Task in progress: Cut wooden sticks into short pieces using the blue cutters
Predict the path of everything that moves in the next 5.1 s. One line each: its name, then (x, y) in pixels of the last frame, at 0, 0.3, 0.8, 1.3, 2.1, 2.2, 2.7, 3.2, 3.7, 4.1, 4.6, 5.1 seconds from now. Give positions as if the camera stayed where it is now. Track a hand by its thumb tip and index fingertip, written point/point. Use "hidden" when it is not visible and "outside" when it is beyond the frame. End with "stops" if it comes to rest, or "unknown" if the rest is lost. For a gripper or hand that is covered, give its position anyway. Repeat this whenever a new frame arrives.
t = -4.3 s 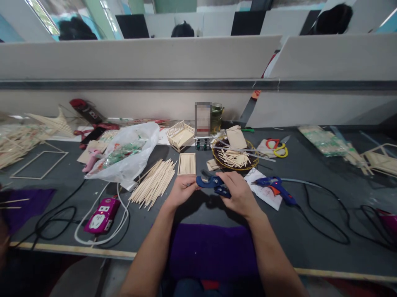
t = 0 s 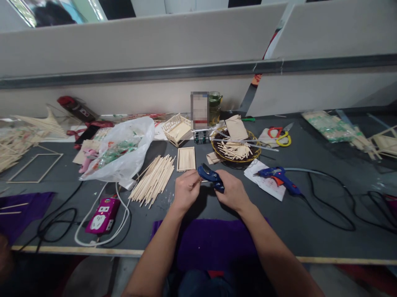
blue cutters: (213, 178) (211, 177) (209, 175) (209, 173) (206, 172) (206, 172) (213, 169) (221, 169) (215, 204) stops
small bunch of short wooden sticks: (202, 181) (203, 182) (201, 180) (202, 180) (201, 181) (201, 181) (194, 168) (186, 166) (187, 166) (187, 165) (187, 166) hidden
left hand: (200, 177)/(204, 185) (199, 177)/(203, 184) (199, 175)/(201, 183) (199, 173)/(200, 182) (198, 173)/(199, 180) (197, 173)/(198, 181) (196, 169)/(198, 172) (187, 163)/(189, 163) (188, 163)/(189, 163) (189, 165)/(190, 163) (189, 165)/(190, 164) (189, 168)/(190, 166)
right hand: (217, 186)/(212, 176) (216, 186)/(213, 181) (215, 184)/(213, 179) (214, 180)/(217, 178) (214, 180)/(214, 177) (214, 179)/(214, 177) (216, 176)/(218, 173) (220, 175)/(225, 164) (216, 193)/(219, 186) (234, 174)/(234, 176) (201, 150)/(200, 149) (167, 142)/(163, 139)

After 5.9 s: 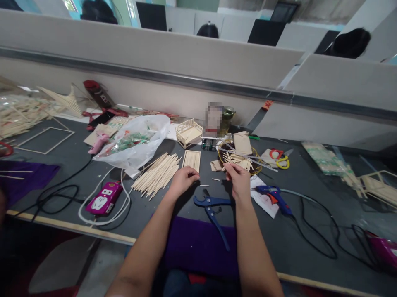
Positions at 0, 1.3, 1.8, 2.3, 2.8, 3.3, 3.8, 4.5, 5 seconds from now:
left hand: (200, 177)/(199, 177) (210, 174)/(210, 180) (213, 177)/(211, 182) (213, 180)/(213, 184) (214, 180)/(212, 184) (214, 181)/(214, 185) (205, 176)/(208, 170) (203, 180)/(208, 170) (203, 179)/(208, 170)
right hand: (225, 163)/(224, 164) (208, 171)/(208, 172) (208, 170)/(207, 170) (210, 171)/(209, 174) (209, 174)/(207, 172) (211, 172)/(209, 174) (206, 175)/(203, 175) (205, 179)/(202, 178) (206, 179)/(205, 181)

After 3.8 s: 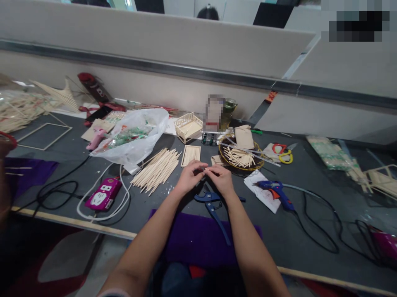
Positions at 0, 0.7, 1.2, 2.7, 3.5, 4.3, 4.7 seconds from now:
left hand: (205, 172)/(208, 166) (203, 175)/(208, 165) (202, 175)/(208, 165) (210, 169)/(208, 174) (211, 171)/(212, 175) (201, 173)/(203, 168) (202, 173)/(206, 169)
right hand: (206, 171)/(202, 171) (205, 174)/(202, 174) (206, 174)/(205, 176) (210, 167)/(208, 168) (210, 166)/(210, 167) (210, 171)/(208, 174) (210, 171)/(207, 175)

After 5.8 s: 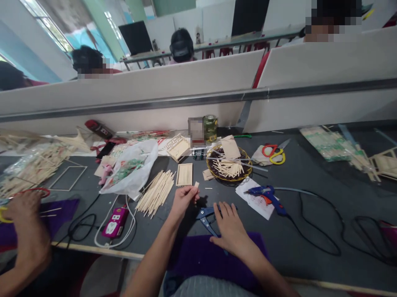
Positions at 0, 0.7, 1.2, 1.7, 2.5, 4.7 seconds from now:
blue cutters: (208, 219) (203, 203) (201, 203) (195, 205) (140, 171) (138, 172)
small bunch of short wooden sticks: (196, 186) (186, 201) hidden hidden hidden hidden
left hand: (198, 187)/(199, 193) (188, 197)/(188, 207) (186, 197)/(184, 208) (177, 200)/(178, 208) (133, 171)/(133, 178) (130, 172)/(132, 177)
right hand: (210, 238)/(212, 205) (212, 215)/(204, 194) (212, 215)/(205, 194) (204, 216)/(195, 198) (138, 182)/(146, 179) (140, 183)/(144, 179)

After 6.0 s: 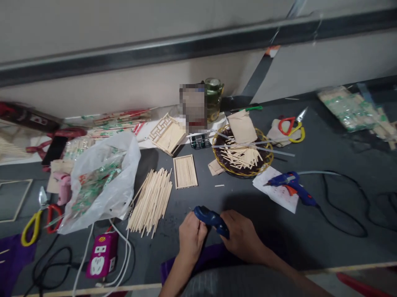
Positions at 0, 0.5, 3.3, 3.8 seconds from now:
blue cutters: (214, 221) (215, 223) (212, 234) hidden
left hand: (202, 218)/(204, 224) (202, 219)/(205, 224) (189, 221)/(196, 224) unknown
right hand: (223, 227)/(220, 223) (224, 230)/(221, 224) (182, 153)/(181, 150) (115, 168)/(108, 167)

